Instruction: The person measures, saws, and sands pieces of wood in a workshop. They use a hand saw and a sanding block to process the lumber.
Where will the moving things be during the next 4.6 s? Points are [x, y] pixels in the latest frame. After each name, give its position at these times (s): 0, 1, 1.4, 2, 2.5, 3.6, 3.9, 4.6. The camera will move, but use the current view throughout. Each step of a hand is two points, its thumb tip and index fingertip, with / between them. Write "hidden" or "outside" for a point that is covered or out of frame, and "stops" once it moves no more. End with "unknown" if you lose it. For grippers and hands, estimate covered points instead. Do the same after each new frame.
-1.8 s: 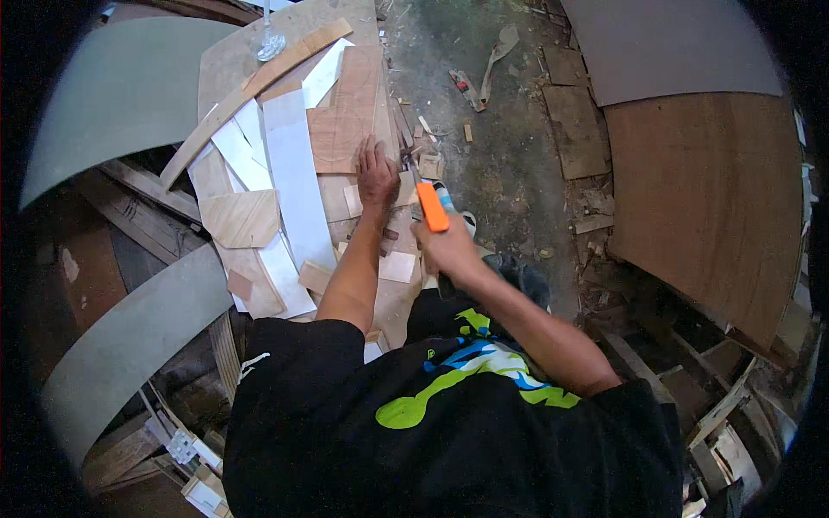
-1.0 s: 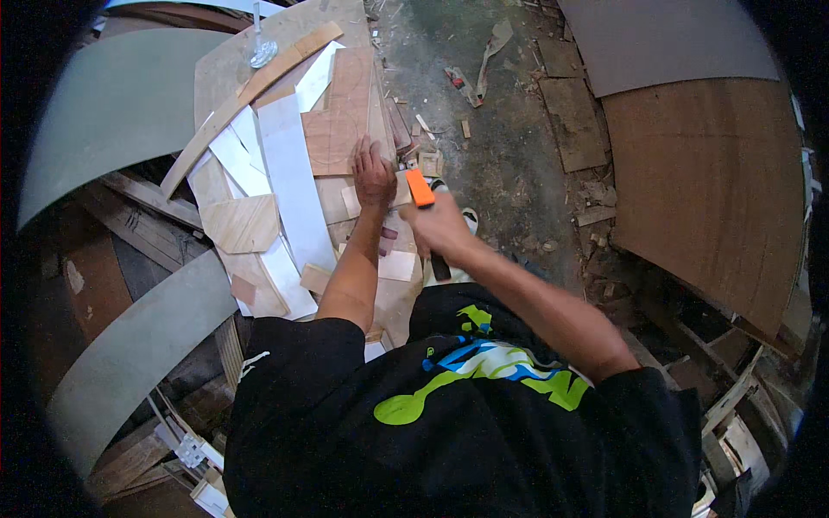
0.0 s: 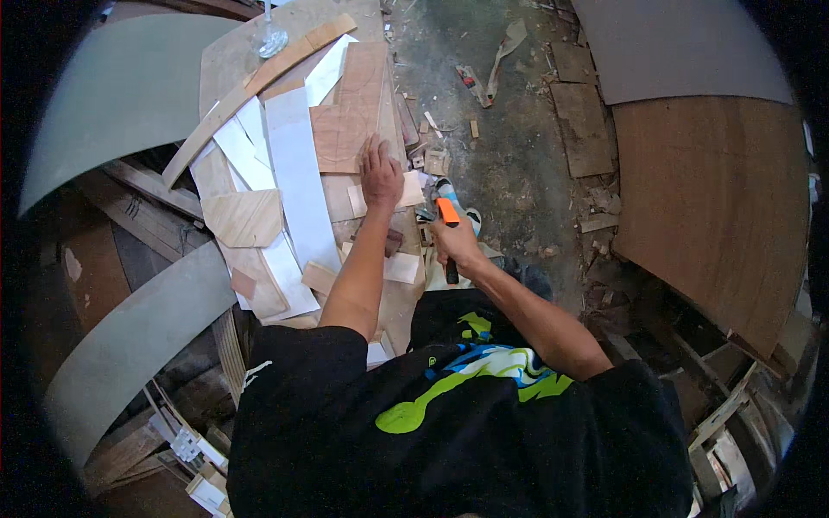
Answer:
right hand: [432, 226]/[434, 236] [417, 225]/[424, 234] [437, 222]/[445, 225] [426, 232]/[430, 237] [422, 249]/[428, 252] [417, 248]/[422, 254] [417, 248]/[426, 261] [434, 257]/[436, 263]

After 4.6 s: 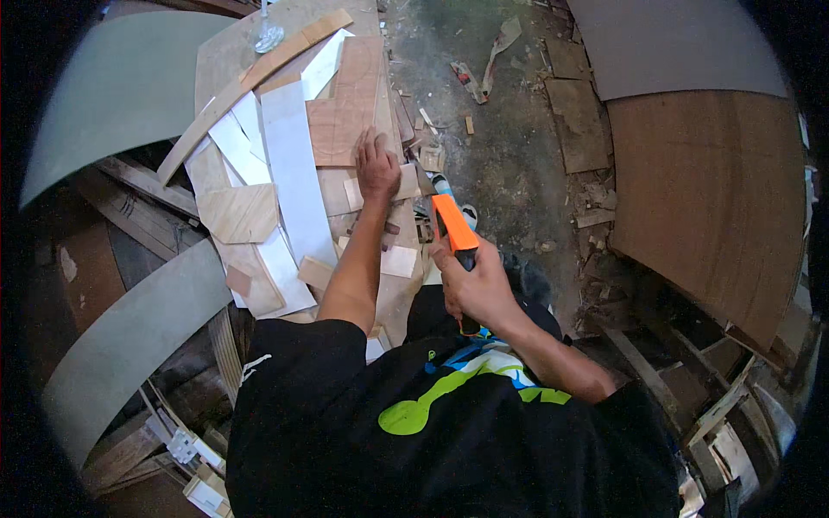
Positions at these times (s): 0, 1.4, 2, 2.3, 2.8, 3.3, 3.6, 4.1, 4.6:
right hand: [434, 248]/[436, 254] [414, 244]/[424, 257] [414, 245]/[414, 249] [413, 243]/[423, 257] [416, 241]/[425, 254] [419, 246]/[419, 249] [416, 251]/[418, 256] [411, 250]/[421, 262] [425, 254]/[429, 259]

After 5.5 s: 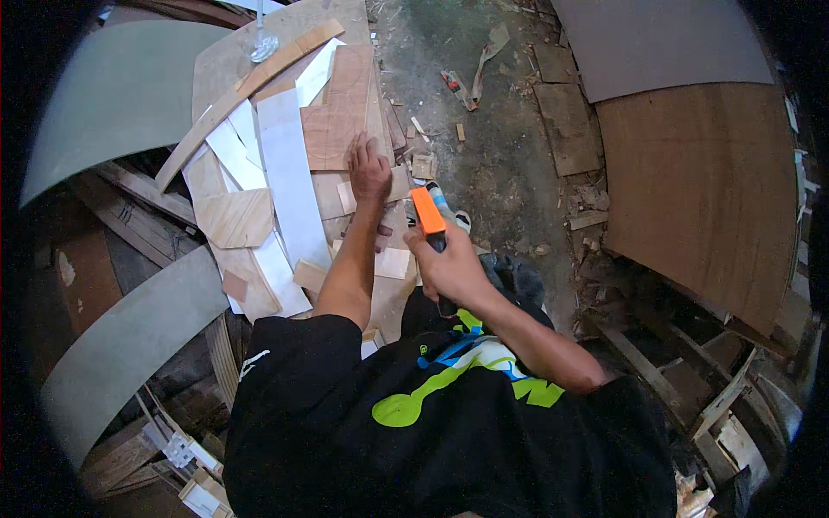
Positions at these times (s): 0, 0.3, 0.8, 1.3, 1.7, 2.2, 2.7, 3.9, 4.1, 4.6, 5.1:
hand saw with orange and black handle: [426, 208] [427, 214] [473, 210] [589, 221] [564, 226] [566, 231] [576, 226] [335, 110] [331, 119] [339, 128] [339, 128]
small white-faced plywood panel: [373, 190] [373, 191] [373, 192] [376, 189] [384, 181] [389, 179] [396, 183] [364, 294] [383, 313] [413, 344] [418, 348]
right hand: [408, 241]/[410, 245] [410, 241]/[418, 252] [465, 246]/[468, 254] [572, 220]/[572, 236] [554, 226]/[551, 241] [552, 231]/[550, 246] [564, 224]/[562, 239] [348, 162]/[350, 155] [343, 190]/[336, 174] [348, 233]/[332, 226] [371, 328]/[366, 334]

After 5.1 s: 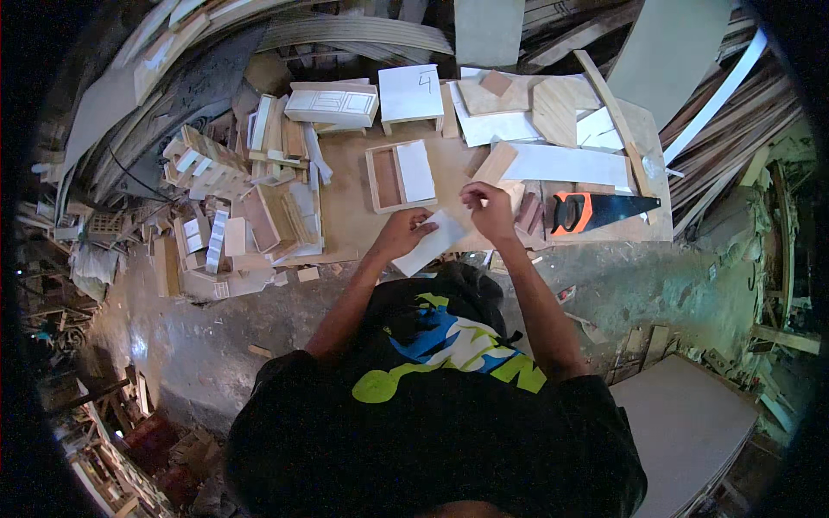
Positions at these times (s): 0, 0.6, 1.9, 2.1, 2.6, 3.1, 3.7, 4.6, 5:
small white-faced plywood panel: [429, 242] [386, 183] [379, 178] [382, 180] stops
left hand: [436, 226]/[434, 218] [374, 168]/[370, 172] [370, 166]/[364, 173] [372, 167]/[366, 173] [372, 169]/[367, 176] stops
right hand: [467, 201]/[463, 195] [531, 339]/[531, 336] [504, 372]/[503, 373] [506, 353]/[504, 351] [512, 337]/[507, 337] [516, 333]/[511, 333] [517, 314]/[514, 315] [513, 325]/[510, 327] [513, 328]/[509, 328]

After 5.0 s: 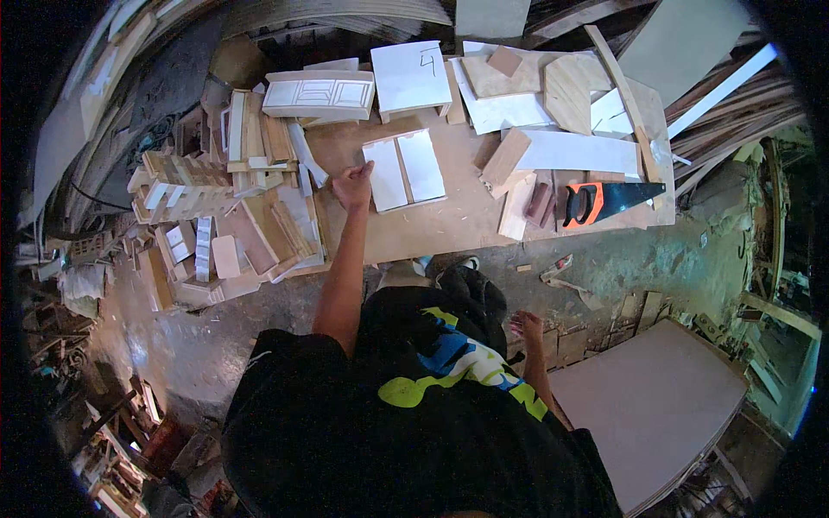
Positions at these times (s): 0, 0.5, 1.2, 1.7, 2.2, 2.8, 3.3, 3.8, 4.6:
small white-faced plywood panel: [385, 175] [384, 174] [385, 173] [383, 167] [416, 136] [416, 199] [523, 193] [576, 209] [608, 237]
reddish-brown sanding block: [540, 203] [540, 203] [540, 203] [540, 203] [540, 203] [538, 204] [620, 204] [669, 258] [698, 278]
left hand: [372, 163]/[361, 170] [371, 164]/[361, 168] [372, 165]/[362, 166] [371, 154]/[363, 160] [391, 117]/[390, 113] [401, 180]/[395, 172] [508, 215]/[502, 197] [557, 227]/[581, 218] [583, 250]/[614, 239]
right hand: [520, 312]/[515, 311] [517, 313]/[513, 313] [517, 312]/[513, 312] [522, 312]/[522, 311] [535, 297]/[537, 296] [516, 200]/[539, 184] [588, 211]/[596, 168] [626, 247]/[646, 204] [646, 258]/[683, 213]

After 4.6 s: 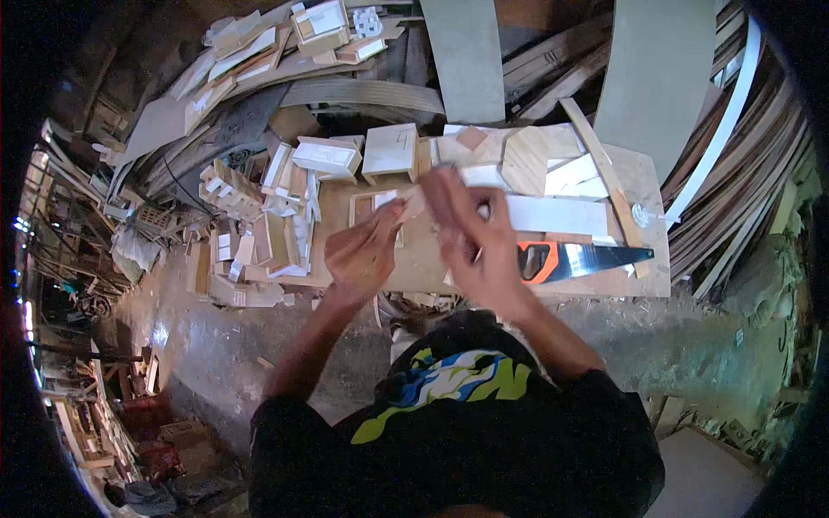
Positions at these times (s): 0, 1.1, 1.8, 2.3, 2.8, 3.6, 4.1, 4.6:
small white-faced plywood panel: [404, 208] [386, 258] [399, 240] [358, 224] [362, 229] [371, 235] [389, 225] [402, 244]
reddish-brown sanding block: [449, 207] [391, 224] [417, 216] [430, 240] [446, 237] [417, 233] [423, 206] [430, 217]
left hand: [387, 220]/[396, 203] [380, 233]/[376, 223] [387, 252]/[381, 241] [365, 248]/[382, 225] [363, 257]/[383, 233] [379, 242]/[376, 224] [385, 239]/[380, 224] [395, 242]/[392, 229]
right hand: [455, 231]/[454, 169] [405, 239]/[396, 186] [419, 245]/[422, 192] [444, 263]/[435, 208] [459, 257]/[448, 207] [422, 255]/[422, 198] [422, 241]/[427, 185] [432, 243]/[434, 189]

